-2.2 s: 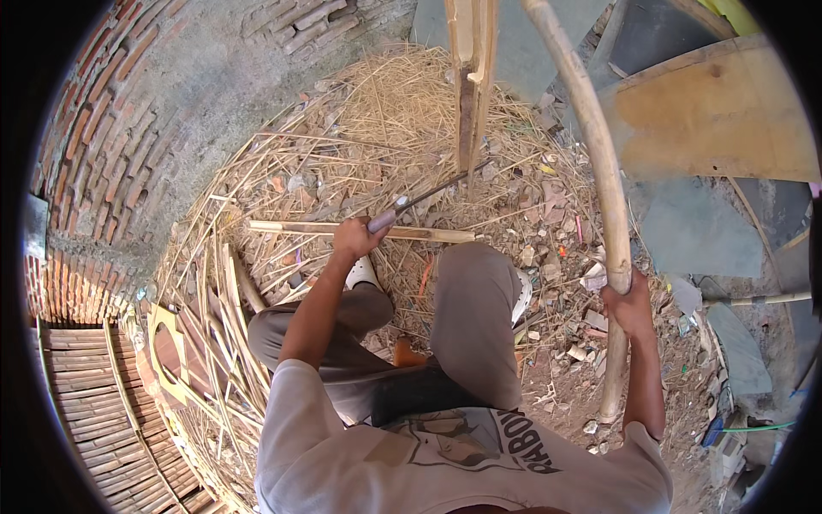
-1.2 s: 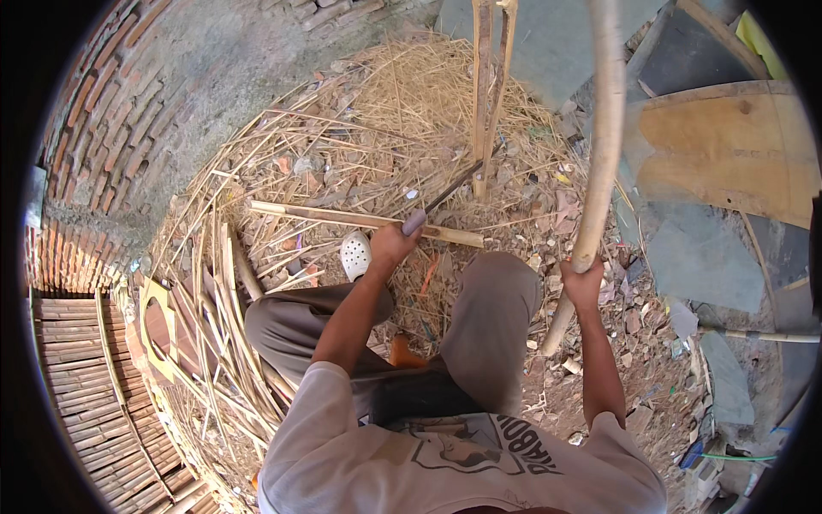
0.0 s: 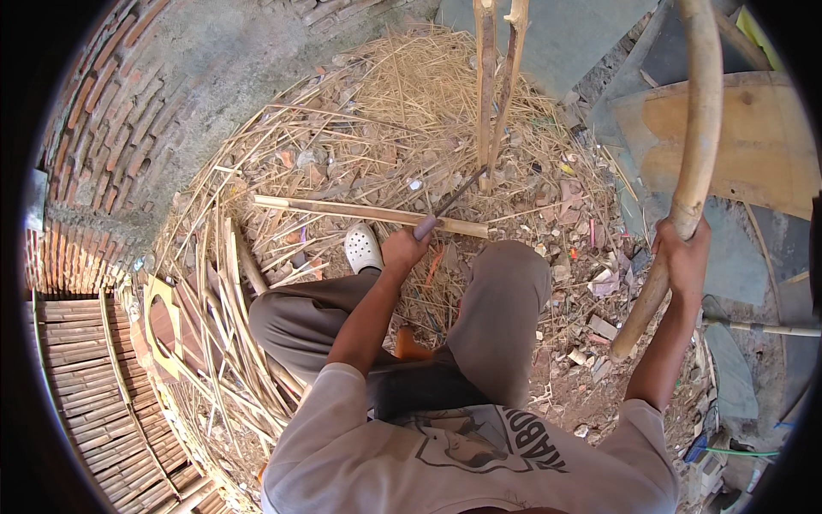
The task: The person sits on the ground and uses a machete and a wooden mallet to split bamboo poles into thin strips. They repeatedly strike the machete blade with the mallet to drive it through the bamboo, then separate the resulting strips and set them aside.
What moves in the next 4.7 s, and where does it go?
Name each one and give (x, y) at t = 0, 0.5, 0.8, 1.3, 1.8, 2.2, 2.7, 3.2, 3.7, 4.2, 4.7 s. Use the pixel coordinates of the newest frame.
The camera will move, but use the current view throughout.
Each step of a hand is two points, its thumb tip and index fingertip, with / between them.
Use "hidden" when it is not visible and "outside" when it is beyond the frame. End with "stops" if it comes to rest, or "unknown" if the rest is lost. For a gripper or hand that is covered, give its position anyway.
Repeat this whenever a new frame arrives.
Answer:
machete with purple handle: (452, 200) (453, 206) (449, 205) (453, 207) (455, 209) (453, 203) (448, 206) (454, 207) (454, 212) (454, 214) (497, 311)
thick round wooden mallet stick: (695, 180) (566, 253) (748, 239) (597, 226) (530, 243) (725, 215) (560, 255) (713, 225) (589, 293) (591, 340) hidden
split bamboo piece: (493, 84) (496, 74) (474, 85) (488, 81) (458, 78) (454, 82) (431, 81) (473, 98) (396, 292) (384, 295) (384, 295)
left hand: (431, 234)/(411, 239) (429, 241)/(410, 246) (430, 237)/(410, 243) (432, 235)/(412, 244) (436, 236)/(417, 243) (430, 232)/(410, 241) (430, 234)/(408, 241) (435, 233)/(413, 243) (431, 241)/(417, 247) (439, 262)/(440, 268) (507, 324)/(501, 330)
right hand: (666, 223)/(666, 215) (567, 297)/(569, 289) (685, 232)/(694, 224) (596, 281)/(599, 270) (542, 305)/(555, 294) (673, 241)/(676, 236) (558, 300)/(559, 297) (643, 240)/(649, 234) (577, 351)/(587, 344) (545, 391)/(559, 393) (572, 319)/(576, 321)

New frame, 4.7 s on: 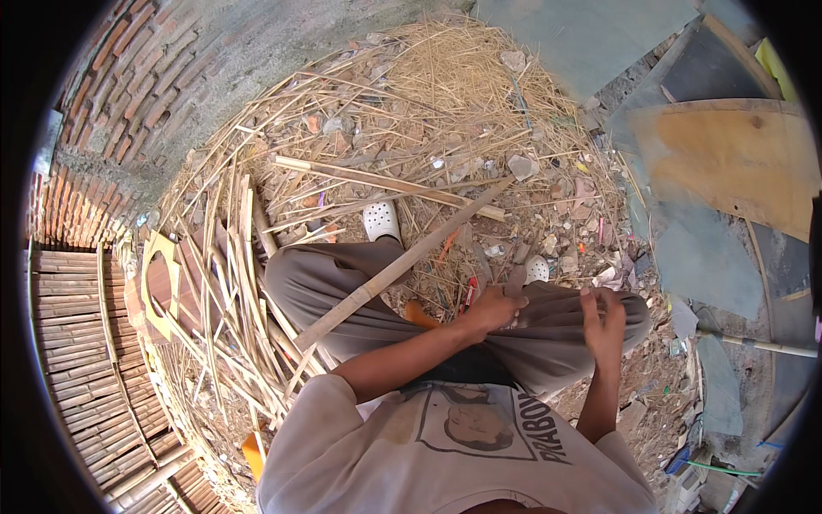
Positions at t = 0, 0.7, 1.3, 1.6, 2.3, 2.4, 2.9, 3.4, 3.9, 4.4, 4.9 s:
machete with purple handle: (514, 283) (548, 237) (538, 237) (526, 231) (542, 233) (541, 230) (539, 234) (531, 235) (532, 248) (533, 235) (556, 224)
split bamboo piece: (398, 267) (398, 267) (385, 214) (389, 267) (374, 252) (363, 249) (238, 165) (245, 218) (245, 218) hidden hidden
split bamboo piece with dark inside: (390, 184) (390, 184) (390, 184) (390, 184) (390, 184) (390, 184) (390, 184) (390, 184) (385, 189) (378, 171) (422, 79)
left hand: (522, 296)/(515, 302) (449, 204)/(429, 179) (403, 200)/(383, 190) (441, 261)/(409, 214) (428, 268)/(422, 226) (413, 255)/(408, 222) (221, 218)/(210, 204) (278, 214)/(262, 207) (380, 179)/(361, 196) (375, 156)/(358, 162) (456, 101)/(435, 85)
right hand: (586, 294)/(588, 297) (523, 273)/(523, 277) (518, 275)/(519, 279) (508, 268)/(509, 273) (518, 259)/(517, 262) (517, 259)/(516, 261) (521, 261)/(522, 264) (519, 264)/(521, 268) (522, 286)/(521, 289) (516, 282)/(517, 284) (529, 278)/(531, 281)

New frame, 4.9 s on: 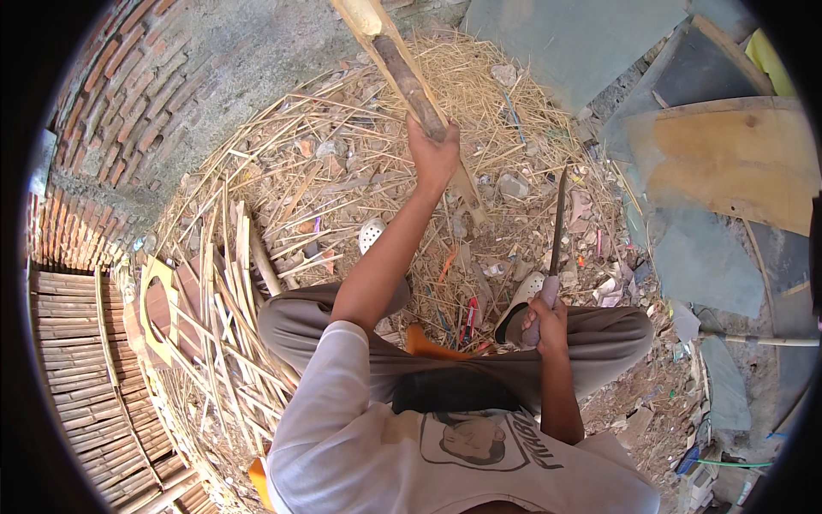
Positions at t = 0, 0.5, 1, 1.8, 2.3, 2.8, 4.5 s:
machete with purple handle: (556, 244) (692, 206) (661, 130) (637, 124) (679, 100) (651, 104) (545, 117)
split bamboo piece with dark inside: (417, 103) (544, 86) (546, 86) (547, 101) (536, 99) (542, 101) (549, 165)
left hand: (454, 124)/(432, 108) (537, 163)/(522, 144) (536, 163)/(522, 144) (534, 173)/(520, 156) (528, 173)/(513, 157) (531, 173)/(516, 158) (547, 208)/(536, 203)
right hand: (531, 300)/(533, 303) (617, 337)/(623, 334) (609, 303)/(617, 297) (598, 286)/(604, 279) (608, 286)/(615, 274) (602, 282)/(608, 270) (652, 264)/(622, 219)

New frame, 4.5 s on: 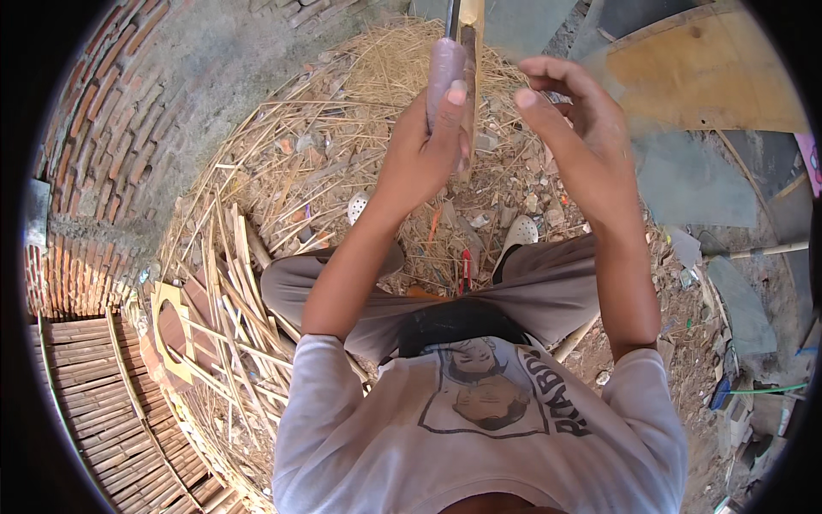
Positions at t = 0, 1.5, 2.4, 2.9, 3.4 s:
machete with purple handle: (450, 32) (366, 37) outside outside outside
thick round wooden mallet stick: (573, 341) (573, 341) (581, 328) (701, 226) (722, 55)
split bamboo piece with dark inside: (470, 71) (467, 51) (479, 33) (461, 16) (446, 21)
left hand: (464, 90)/(470, 105) (334, 105)/(360, 133) (347, 76)/(346, 118) (366, 61)/(363, 77) (366, 50)/(362, 72)

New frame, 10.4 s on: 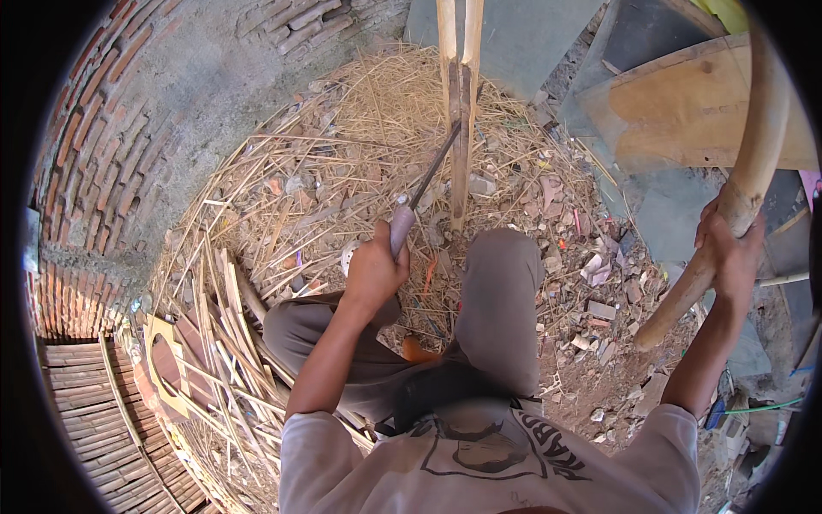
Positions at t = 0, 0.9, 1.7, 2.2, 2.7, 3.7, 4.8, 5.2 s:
machete with purple handle: (428, 177) (431, 199) (428, 193) (429, 213) (428, 218) (429, 231) (441, 247) (437, 249)
thick round wooden mallet stick: (749, 180) (727, 218) (595, 172) (738, 183) (576, 222) (681, 172) (565, 259) (665, 180)
split bamboo piece with dark inside: (460, 90) (460, 95) (445, 100) (451, 109) (452, 101) (446, 116) (493, 122) (457, 118)
left hand: (400, 246)/(384, 234) (406, 265)/(394, 251) (392, 259)/(383, 248) (400, 269)/(392, 263) (401, 265)/(395, 258) (406, 276)/(401, 272) (419, 280)/(412, 274) (421, 285)/(413, 278)
right hand: (700, 217)/(705, 206) (658, 227)/(667, 214) (571, 259)/(578, 248) (685, 214)/(689, 205) (586, 274)/(586, 263) (617, 215)/(618, 211) (570, 289)/(571, 281) (600, 222)/(605, 218)

